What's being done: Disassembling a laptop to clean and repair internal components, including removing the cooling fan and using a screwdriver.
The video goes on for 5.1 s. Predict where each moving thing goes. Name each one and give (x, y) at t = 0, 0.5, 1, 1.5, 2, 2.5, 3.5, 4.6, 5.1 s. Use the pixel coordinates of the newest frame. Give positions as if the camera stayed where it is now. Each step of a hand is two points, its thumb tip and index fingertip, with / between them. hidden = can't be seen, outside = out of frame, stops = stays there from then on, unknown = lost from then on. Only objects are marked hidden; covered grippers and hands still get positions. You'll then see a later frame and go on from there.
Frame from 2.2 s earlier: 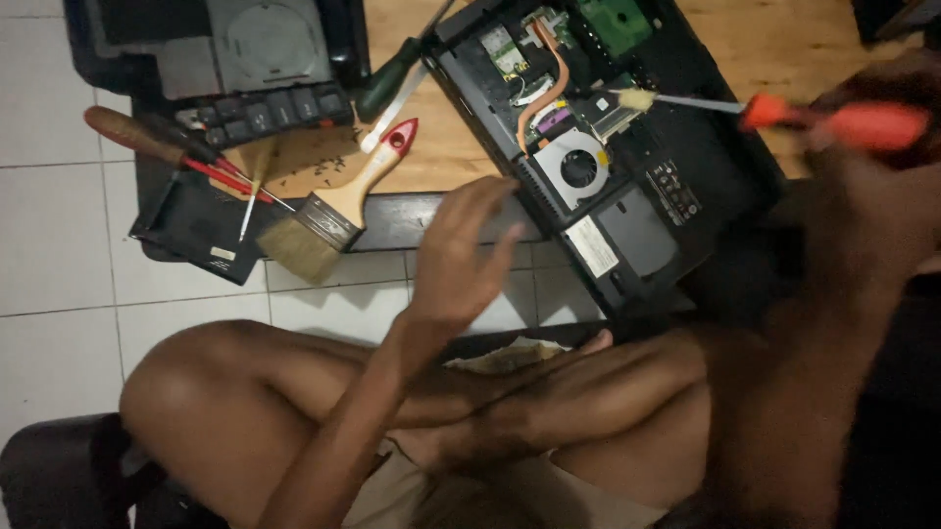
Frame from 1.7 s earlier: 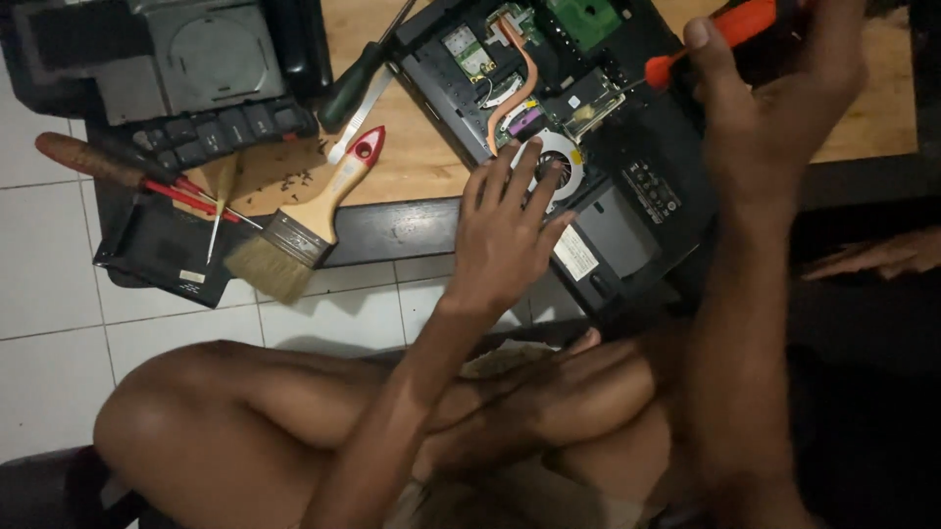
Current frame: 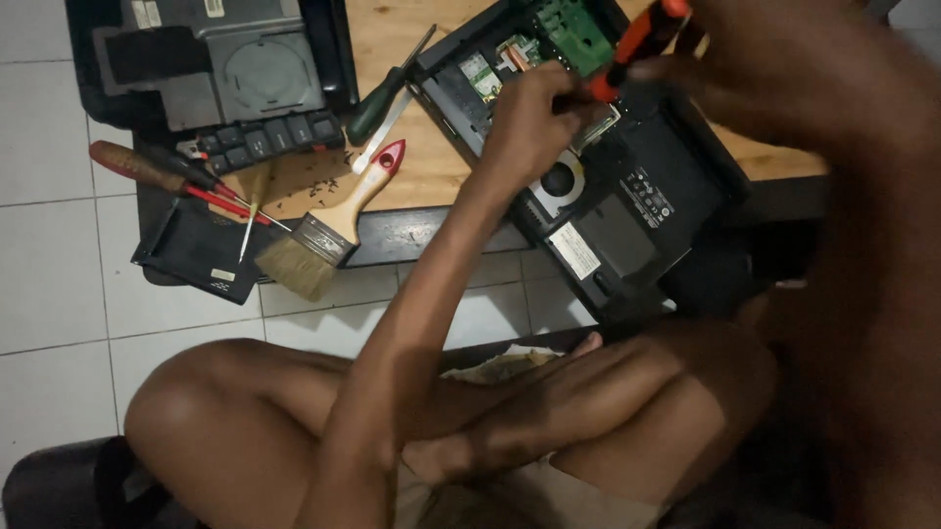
left hand: (602, 110)/(601, 96) (606, 109)/(602, 105) (585, 115)/(612, 110) (380, 197)/(391, 188) (313, 185)/(309, 178) (332, 186)/(322, 178) (322, 181)/(321, 171) (426, 219)/(434, 218) (431, 217)/(435, 214)

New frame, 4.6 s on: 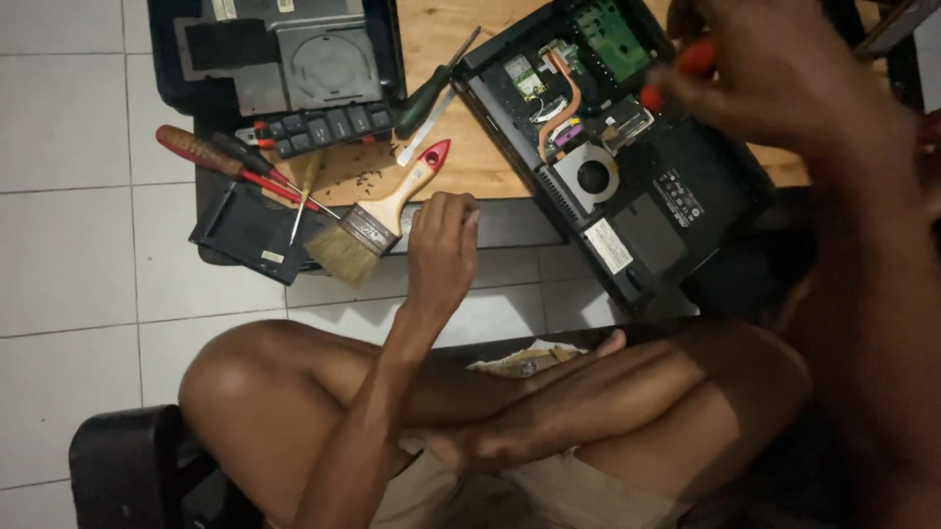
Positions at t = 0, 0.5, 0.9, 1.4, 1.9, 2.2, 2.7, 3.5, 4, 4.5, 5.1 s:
orange and black screwdriver: (657, 94) (659, 90) (664, 91) (659, 94) (692, 76) (690, 104) (682, 97) (621, 199) (607, 205) (600, 208) (588, 211)
tiny black screw: hidden hidden hidden hidden hidden hidden hidden (498, 220) (482, 218) (476, 220) (466, 219)
left hand: (471, 212)/(478, 211) (476, 210)/(479, 207) (480, 209)/(481, 207) (483, 207)/(482, 209) (635, 287)/(624, 309) (646, 288)/(630, 309) (556, 246)/(559, 252) (480, 225)/(482, 221) (471, 224)/(475, 220) (466, 223)/(469, 219) (458, 223)/(463, 220)
right hand: (662, 81)/(682, 47) (671, 76)/(682, 43) (672, 67)/(686, 36) (661, 92)/(673, 50) (665, 92)/(701, 56) (675, 109)/(707, 73) (647, 73)/(712, 39) (649, 183)/(673, 178) (629, 193)/(659, 193) (628, 197)/(651, 198) (609, 205)/(636, 208)

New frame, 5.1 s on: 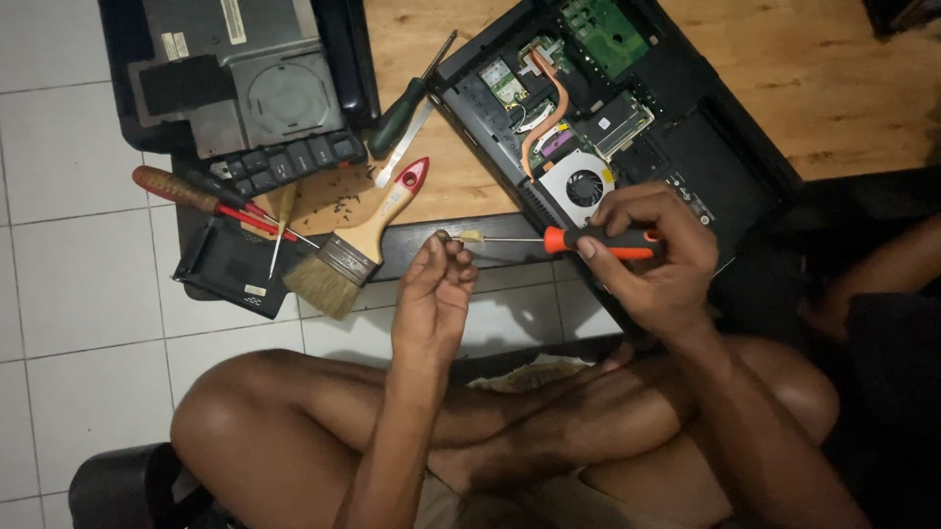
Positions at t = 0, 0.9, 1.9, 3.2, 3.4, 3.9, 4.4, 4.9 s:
orange and black screwdriver: (556, 240) (559, 238) (701, 193) (636, 182) (635, 187) (632, 183) (634, 195) (634, 195)
tiny black screw: (447, 238) (448, 237) (593, 215) hidden hidden hidden hidden hidden
left hand: (437, 243)/(444, 238) (439, 242)/(440, 237) (521, 281)/(575, 215) (629, 204)/(622, 204) (624, 207)/(630, 199) (615, 204)/(623, 189) (616, 204)/(625, 205) (602, 210)/(626, 202)
right hand: (578, 233)/(609, 234) (585, 240)/(617, 238) (753, 144)/(808, 130) (696, 163)/(734, 111) (688, 131)/(721, 154) (688, 155)/(717, 102) (678, 198)/(670, 146) (678, 207)/(667, 158)

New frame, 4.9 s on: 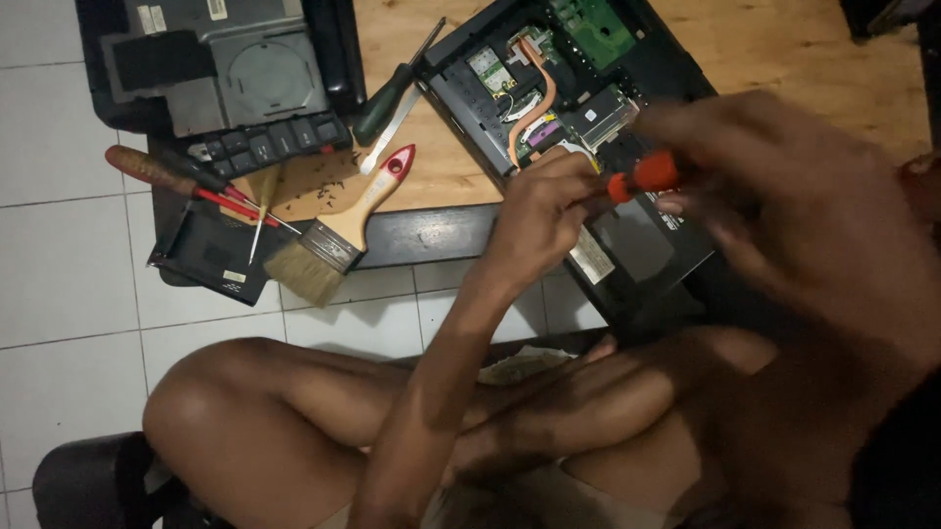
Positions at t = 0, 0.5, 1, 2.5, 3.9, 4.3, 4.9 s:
orange and black screwdriver: (623, 185) (636, 197) (629, 200) (622, 194) (624, 197) (625, 194) (628, 204)
left hand: (592, 201)/(615, 193) (542, 201)/(543, 161) (549, 211)/(556, 180) (556, 215)/(553, 179) (554, 215)/(553, 180) (553, 213)/(553, 180) (557, 213)/(517, 147)
right hand: (667, 196)/(657, 146) (638, 215)/(665, 197) (642, 209)/(663, 178) (627, 195)/(667, 166) (629, 213)/(648, 170) (643, 206)/(665, 177) (632, 204)/(670, 174)

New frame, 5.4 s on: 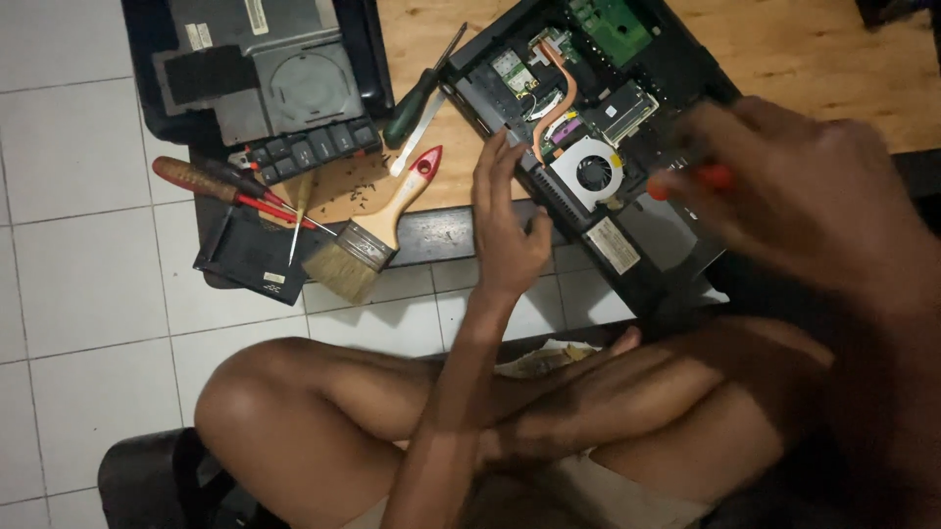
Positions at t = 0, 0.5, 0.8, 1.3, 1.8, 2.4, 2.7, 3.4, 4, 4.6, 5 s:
orange and black screwdriver: (663, 187) (660, 185) (659, 185) (659, 186) (657, 184) (660, 183) (663, 182) (659, 182) (659, 179) (659, 183) (739, 82)
right hand: (668, 187)/(700, 144) (670, 195)/(697, 152) (663, 184)/(700, 159) (676, 195)/(689, 151) (679, 206)/(679, 159) (657, 159)/(705, 157) (659, 177)/(708, 157) (664, 192)/(681, 154) (659, 190)/(680, 150) (653, 167)/(711, 162) (757, 101)/(756, 130)

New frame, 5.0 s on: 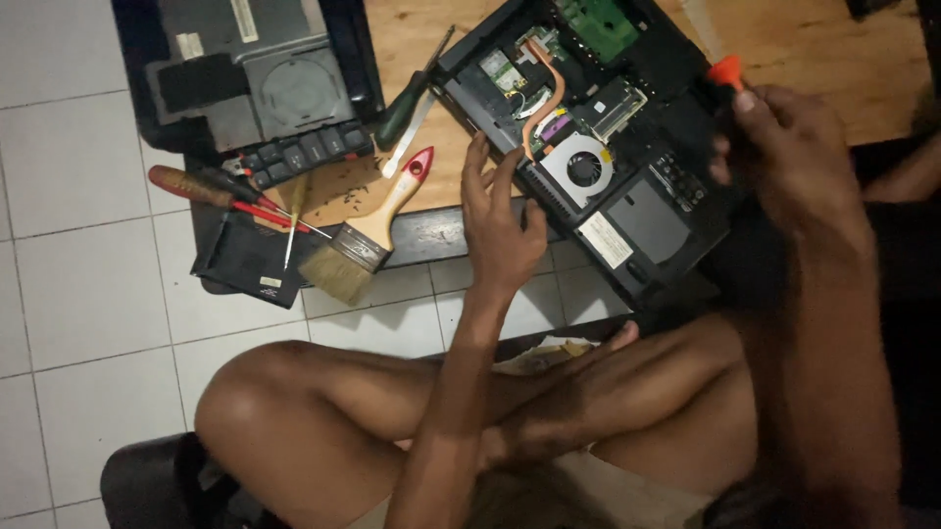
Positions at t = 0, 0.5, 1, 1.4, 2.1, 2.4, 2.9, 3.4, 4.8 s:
orange and black screwdriver: (725, 72) (754, 96) (757, 95) (755, 92) (780, 163) (753, 198) (692, 221) (680, 226) (614, 242)
black laptop with exposed internals: (612, 145) (612, 145) (612, 145) (615, 143) (627, 180) (630, 168) (632, 146) (624, 136) (606, 128)
left hand: (525, 197)/(522, 148) (525, 198)/(520, 147) (522, 201)/(520, 150) (640, 285)/(605, 269) (591, 292)/(518, 260) (545, 237)/(508, 217) (511, 165)/(474, 166) (494, 132)/(472, 124) (346, 205)/(340, 197)
right hand: (743, 90)/(744, 120) (723, 131)/(764, 133) (719, 129)/(759, 131) (725, 131)/(766, 133) (729, 206)/(758, 209) (701, 229)/(735, 231) (657, 240)/(681, 242) (636, 235)/(653, 247) (580, 260)/(602, 213)

